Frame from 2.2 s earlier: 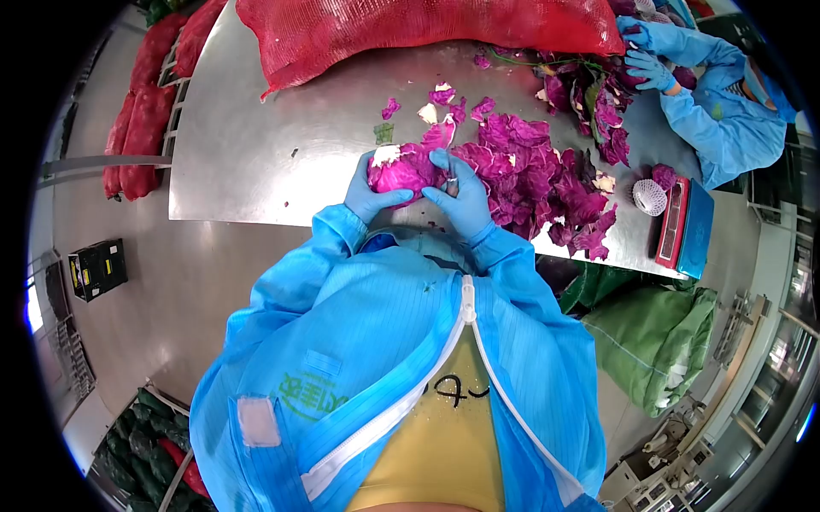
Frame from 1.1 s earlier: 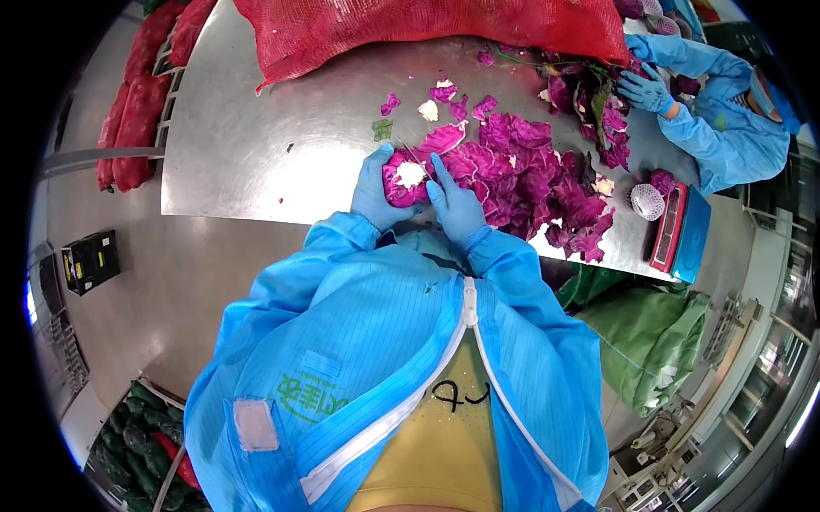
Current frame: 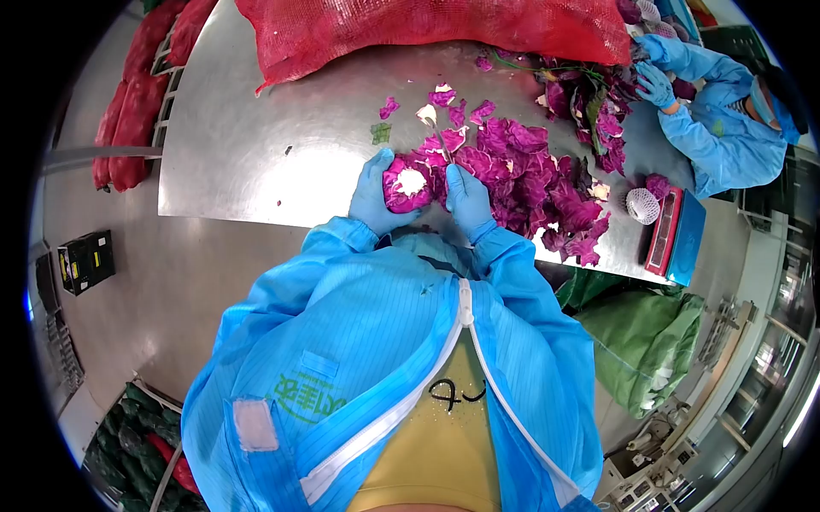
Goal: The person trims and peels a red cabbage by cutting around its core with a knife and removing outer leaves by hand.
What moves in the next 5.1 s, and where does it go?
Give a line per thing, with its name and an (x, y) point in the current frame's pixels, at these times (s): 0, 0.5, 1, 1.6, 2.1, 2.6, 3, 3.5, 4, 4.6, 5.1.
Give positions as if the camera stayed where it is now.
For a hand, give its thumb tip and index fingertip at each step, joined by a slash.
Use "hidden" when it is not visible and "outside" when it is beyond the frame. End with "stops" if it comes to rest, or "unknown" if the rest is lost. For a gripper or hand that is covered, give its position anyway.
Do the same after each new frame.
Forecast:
red cabbage head: (407, 184) (405, 187) (408, 186) (412, 185) (402, 190) (390, 188) (368, 179) (384, 180) (388, 178) (432, 190) (424, 195)
curved knife with wooden handle: (445, 150) (459, 139) (423, 154) (423, 155) (444, 158) (463, 156) (496, 146) (446, 165) (520, 132) (473, 158) (491, 167)
left hand: (418, 209)/(389, 153) (418, 213)/(388, 153) (418, 212)/(388, 154) (420, 214)/(396, 155) (416, 217)/(386, 161) (401, 213)/(368, 161) (357, 193)/(355, 162) (343, 172)/(386, 156) (364, 157)/(417, 160) (399, 163)/(425, 170) (378, 170)/(427, 174)
right hand: (447, 171)/(442, 173) (438, 151)/(455, 152) (436, 175)/(432, 164) (438, 167)/(433, 160) (437, 168)/(448, 166) (450, 174)/(452, 177) (477, 162)/(481, 162) (420, 200)/(437, 160) (490, 152)/(514, 131) (466, 182)/(441, 167) (460, 201)/(465, 162)

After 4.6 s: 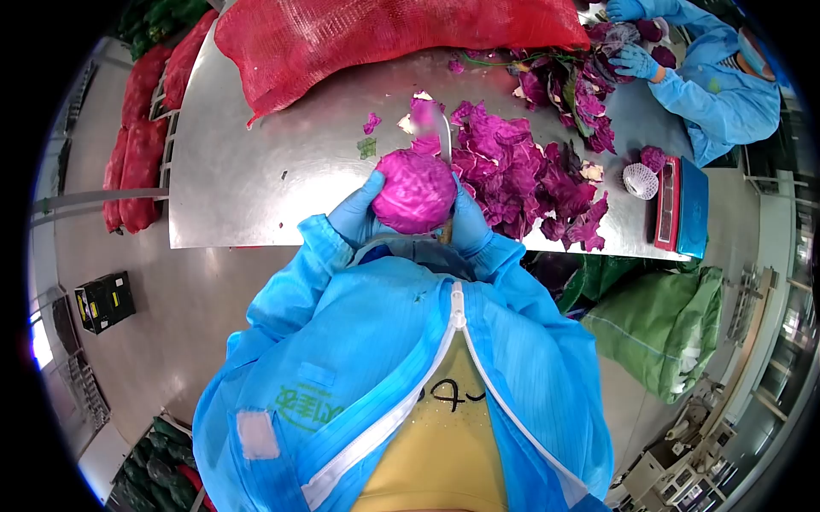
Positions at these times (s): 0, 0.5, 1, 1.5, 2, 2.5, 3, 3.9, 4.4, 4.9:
red cabbage head: (414, 191) (406, 196) (398, 189) (400, 193) (391, 194) (394, 198) (402, 205) (403, 193) (397, 193) (393, 188)
curved knife with wooden handle: (448, 154) (466, 158) (457, 168) (449, 187) (452, 188) (419, 186) (438, 197) (447, 169) (440, 175) (463, 153)
left hand: (376, 167)/(407, 174) (358, 178)/(408, 177) (401, 214)/(386, 151) (390, 210)/(395, 160) (395, 216)/(381, 157) (402, 212)/(385, 163) (400, 203)/(397, 178) (398, 206)/(389, 165) (392, 210)/(373, 153) (406, 221)/(376, 157)
right hand: (445, 177)/(421, 168) (440, 196)/(442, 159) (434, 198)/(440, 183) (418, 205)/(441, 170) (423, 198)/(439, 168) (421, 208)/(424, 179) (421, 214)/(424, 196) (427, 197)/(427, 185) (418, 204)/(425, 198) (443, 182)/(449, 178)

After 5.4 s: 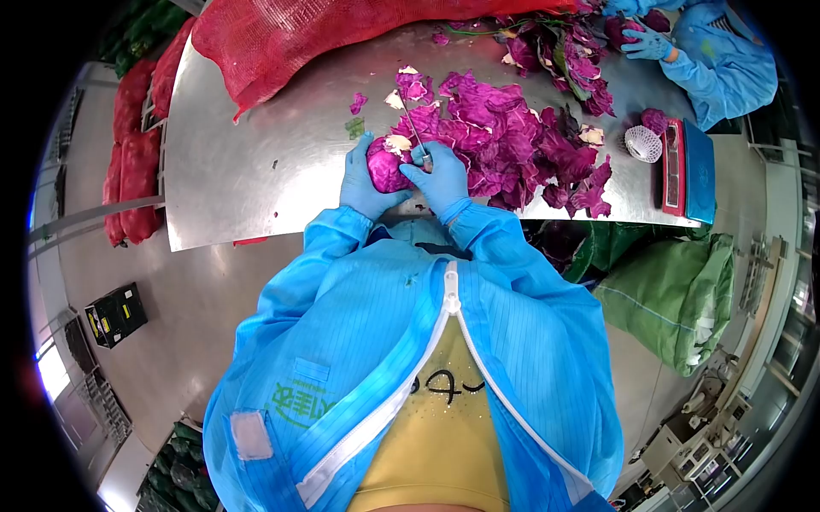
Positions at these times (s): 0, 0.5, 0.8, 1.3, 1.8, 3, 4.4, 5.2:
red cabbage head: (392, 164) (394, 166) (393, 165) (388, 166) (392, 190) (380, 153) (367, 142) (377, 145)
curved knife with wooden handle: (416, 136) (440, 121) (404, 133) (435, 109) (398, 131) (403, 129) (430, 139) (447, 140)
left hand: (410, 194)/(368, 136) (411, 197)/(368, 138) (405, 197)/(371, 135) (400, 198)/(372, 136) (385, 214)/(385, 153) (350, 146)/(380, 138) (343, 154)/(359, 129) (348, 154)/(368, 129)
right hand: (401, 170)/(419, 158) (414, 151)/(422, 142) (405, 171)/(405, 134) (417, 127)/(427, 116) (401, 164)/(404, 152) (403, 165)/(412, 140) (400, 165)/(409, 159) (424, 146)/(427, 149)

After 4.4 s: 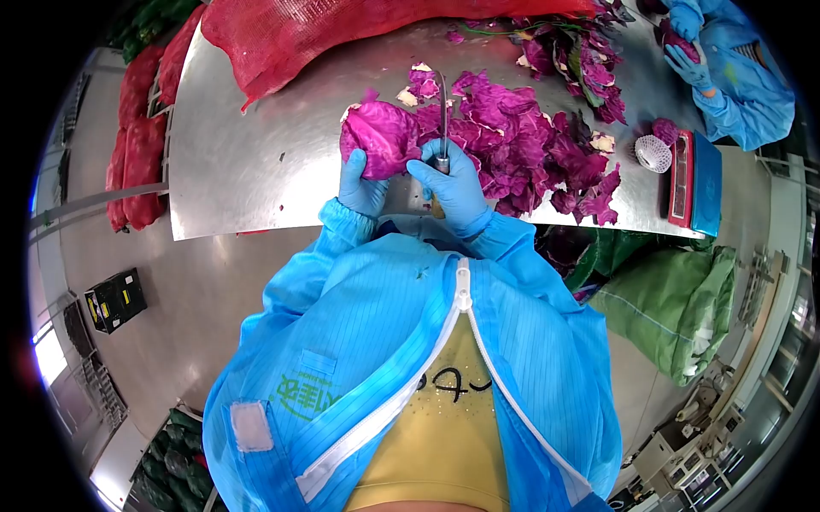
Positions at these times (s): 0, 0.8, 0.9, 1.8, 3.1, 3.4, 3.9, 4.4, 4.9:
red cabbage head: (379, 140) (389, 143) (392, 143) (400, 146) (412, 142) (396, 152) (385, 158) (387, 160) (391, 161)
curved knife with wooden handle: (443, 141) (461, 143) (463, 144) (482, 130) (461, 149) (474, 155) (404, 155) (397, 150) (404, 150)
left hand: (354, 151)/(371, 126) (359, 151)/(380, 126) (359, 149)/(387, 129) (358, 141)/(413, 128) (372, 146)/(417, 127) (408, 174)/(375, 123) (407, 180)/(363, 135) stops
right hand: (412, 166)/(421, 159) (437, 147)/(440, 150) (440, 149)/(439, 152) (442, 156)/(457, 131) (464, 132)/(436, 154) (446, 161)/(448, 165) (410, 167)/(414, 134) stops

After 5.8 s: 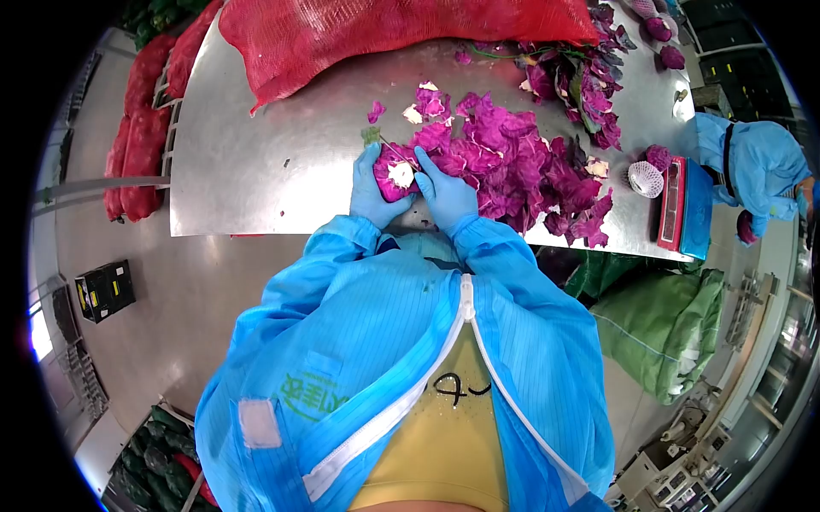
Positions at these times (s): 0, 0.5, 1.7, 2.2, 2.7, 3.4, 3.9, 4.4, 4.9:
curved knife with wooden handle: (413, 161) (410, 151) (386, 156) (423, 157) (466, 144) (383, 154) (382, 155) (386, 154) (410, 133)
left hand: (411, 198)/(376, 149) (414, 194)/(374, 148) (412, 197)/(378, 152) (410, 199)/(373, 151) (404, 196)/(364, 151) (399, 201)/(376, 143) (402, 200)/(385, 147) (404, 201)/(377, 135) (402, 201)/(401, 142)
right hand: (415, 179)/(419, 152) (418, 169)/(418, 153) (412, 176)/(415, 158) (423, 165)/(424, 154) (453, 144)/(461, 135) (401, 171)/(406, 154) (405, 173)/(407, 154) (405, 167)/(405, 147) (413, 160)/(414, 149)

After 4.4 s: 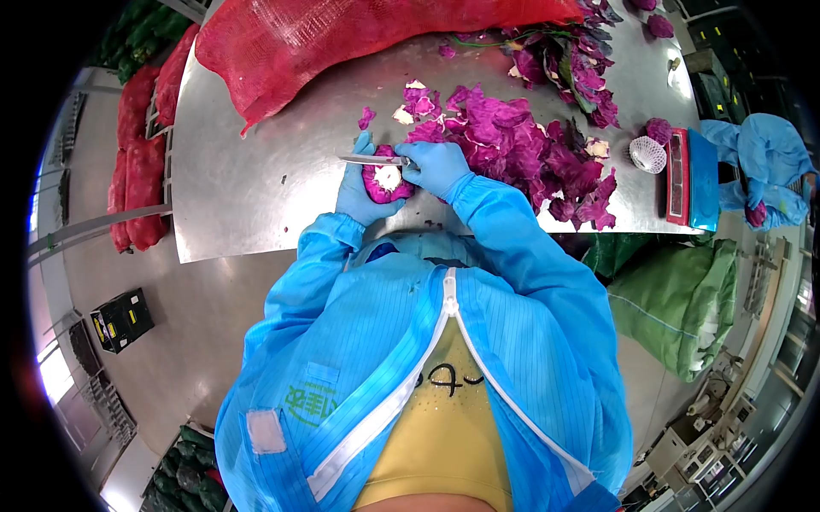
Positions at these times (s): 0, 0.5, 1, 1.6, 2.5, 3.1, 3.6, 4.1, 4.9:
red cabbage head: (388, 177) (392, 179) (391, 181) (389, 182) (390, 183) (381, 184) (375, 181) (362, 178) (371, 183)
curved knife with wooden handle: (381, 160) (401, 135) (404, 148) (427, 145) (396, 136) (424, 149) (444, 149) (462, 140) (422, 144)
left hand: (404, 204)/(369, 141) (402, 205)/(393, 146) (402, 206)/(391, 150) (400, 208)/(386, 150) (399, 208)/(387, 153) (394, 209)/(374, 155) (391, 207)/(359, 155) (350, 187)/(339, 163) (345, 189)/(375, 163)
right hand: (401, 171)/(398, 151) (408, 162)/(408, 151) (409, 160)/(404, 147) (411, 151)/(415, 139) (412, 161)/(412, 152) (412, 160)/(421, 156) (421, 167)/(428, 163) (444, 162)/(452, 149) (420, 177)/(425, 163)

